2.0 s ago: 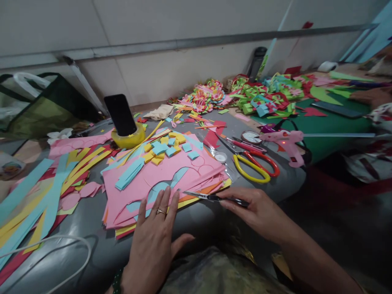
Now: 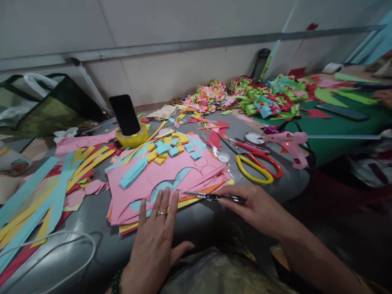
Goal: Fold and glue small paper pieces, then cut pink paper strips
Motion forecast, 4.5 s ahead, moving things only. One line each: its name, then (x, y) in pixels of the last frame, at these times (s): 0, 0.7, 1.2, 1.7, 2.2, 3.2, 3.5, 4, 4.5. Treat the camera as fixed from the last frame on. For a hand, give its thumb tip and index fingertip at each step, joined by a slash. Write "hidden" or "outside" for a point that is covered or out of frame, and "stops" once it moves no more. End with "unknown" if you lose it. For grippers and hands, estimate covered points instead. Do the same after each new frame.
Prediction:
black-handled craft knife: (212, 196) (207, 201) (208, 201) (202, 203) (201, 198) (197, 203) (198, 203) (192, 206) (194, 205)
left hand: (185, 233)/(178, 195) (185, 232)/(177, 194) (178, 233)/(170, 198) (179, 234)/(169, 198) (177, 236)/(166, 199) (171, 239)/(162, 200) (168, 238)/(161, 202) (168, 242)/(156, 202) (162, 242)/(153, 207)
right hand: (221, 199)/(213, 195) (216, 205)/(209, 201) (214, 204)/(208, 200) (210, 207)/(204, 204) (210, 202)/(204, 197) (204, 205)/(199, 202) (205, 206)/(200, 204) (198, 207)/(193, 205) (201, 207)/(195, 204)

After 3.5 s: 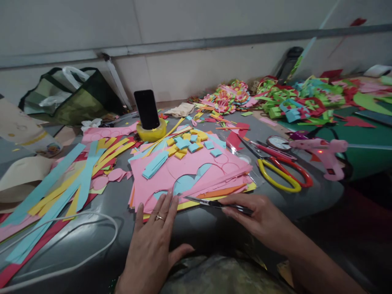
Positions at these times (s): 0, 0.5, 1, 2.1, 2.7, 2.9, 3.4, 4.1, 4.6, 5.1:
black-handled craft knife: (217, 204) (210, 206) (213, 205) (211, 197) (214, 201) (214, 202) (210, 202) (208, 202) (206, 203) (205, 205)
left hand: (184, 235)/(179, 198) (184, 238)/(175, 198) (177, 237)/(172, 201) (187, 231)/(180, 195) (184, 231)/(180, 196) (185, 230)/(180, 195) (180, 233)/(177, 197) (176, 232)/(177, 198) (174, 237)/(172, 200) (172, 234)/(172, 201)
right hand: (225, 208)/(218, 205) (218, 208)/(212, 206) (221, 208)/(214, 205) (221, 201)/(214, 195) (222, 205)/(215, 202) (221, 206)/(214, 202) (219, 206)/(213, 203) (217, 206)/(210, 204) (215, 207)/(209, 204) (215, 210)/(209, 207)

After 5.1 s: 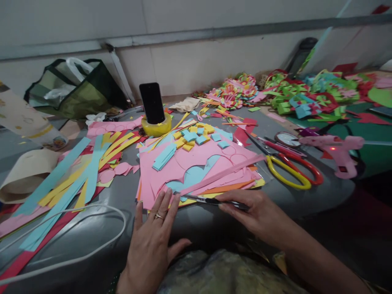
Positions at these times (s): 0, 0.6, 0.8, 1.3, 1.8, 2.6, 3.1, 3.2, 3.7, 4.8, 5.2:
left hand: (179, 229)/(180, 196) (191, 226)/(181, 189) (185, 225)/(181, 192) (187, 225)/(184, 190) (190, 226)/(186, 191) (187, 225)/(184, 191) (186, 224)/(184, 191) (186, 225)/(184, 191) (185, 224)/(182, 192) (190, 228)/(181, 193) (191, 231)/(180, 193)
right hand: (224, 206)/(217, 203) (226, 198)/(218, 193) (226, 198)/(217, 193) (227, 199)/(219, 194) (226, 200)/(218, 195) (226, 202)/(219, 198) (224, 202)/(217, 198) (223, 202)/(216, 199) (223, 203)/(216, 199) (221, 205)/(215, 201) (220, 204)/(212, 200)

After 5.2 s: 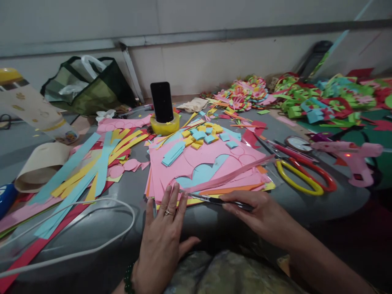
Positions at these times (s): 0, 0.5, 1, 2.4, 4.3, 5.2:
black-handled craft knife: (219, 201) (218, 200) (219, 201) (271, 197) (201, 152) (199, 175)
long pink paper strip: (228, 177) (228, 177) (228, 177) (237, 174) (183, 157) (152, 151)
left hand: (198, 231)/(188, 192) (188, 227)/(183, 192) (186, 228)/(185, 193) (193, 188)/(192, 181) (149, 128)/(148, 121) (157, 149)/(155, 147)
right hand: (228, 205)/(220, 201) (228, 203)/(221, 201) (229, 205)/(222, 203) (290, 208)/(275, 197) (209, 163)/(214, 166) (226, 168)/(223, 175)

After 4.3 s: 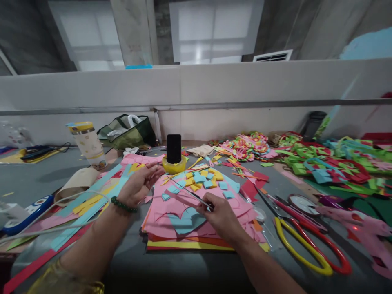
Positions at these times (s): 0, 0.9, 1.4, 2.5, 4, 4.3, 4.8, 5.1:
black-handled craft knife: (194, 195) (185, 216) (179, 243) (216, 205) (216, 204) (245, 200) (238, 224) (233, 221)
long pink paper strip: (178, 197) (155, 187) (176, 227) (139, 169) (175, 183) (179, 183) (187, 206) (185, 203)
left hand: (156, 168)/(156, 164) (158, 186)/(157, 184) (186, 207)/(184, 221) (145, 162)/(143, 162) (166, 188)/(162, 192) (174, 197)/(170, 200) (180, 229)/(178, 230) (173, 227)/(171, 234)
right hand: (199, 207)/(204, 211) (210, 214)/(205, 220) (198, 227)/(196, 235) (215, 203)/(216, 204) (232, 211)/(229, 211) (253, 212)/(249, 207) (250, 232)/(230, 218) (246, 227)/(229, 220)

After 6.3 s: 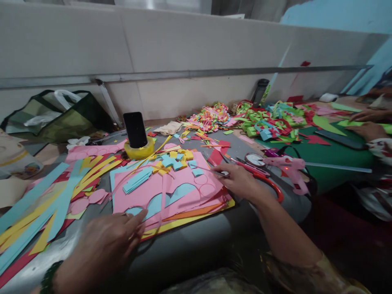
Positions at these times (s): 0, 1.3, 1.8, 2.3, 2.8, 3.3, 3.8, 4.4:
black-handled craft knife: (219, 170) (206, 192) (210, 219) (240, 207) (218, 149) (184, 168) (209, 163) hidden
long pink paper strip: hidden (160, 177) (170, 207) (177, 214) (173, 187) (184, 187) (179, 169) (182, 184)
pink paper sheet with scalloped cutouts: (169, 183) (172, 186) (178, 188) (188, 191) stops
right hand: (217, 177)/(210, 173) (218, 188)/(205, 187) (231, 209)/(211, 207) (217, 227)/(203, 181) (209, 187)/(204, 179) (188, 184)/(187, 183) (216, 169)/(213, 170) (187, 184)/(183, 182)

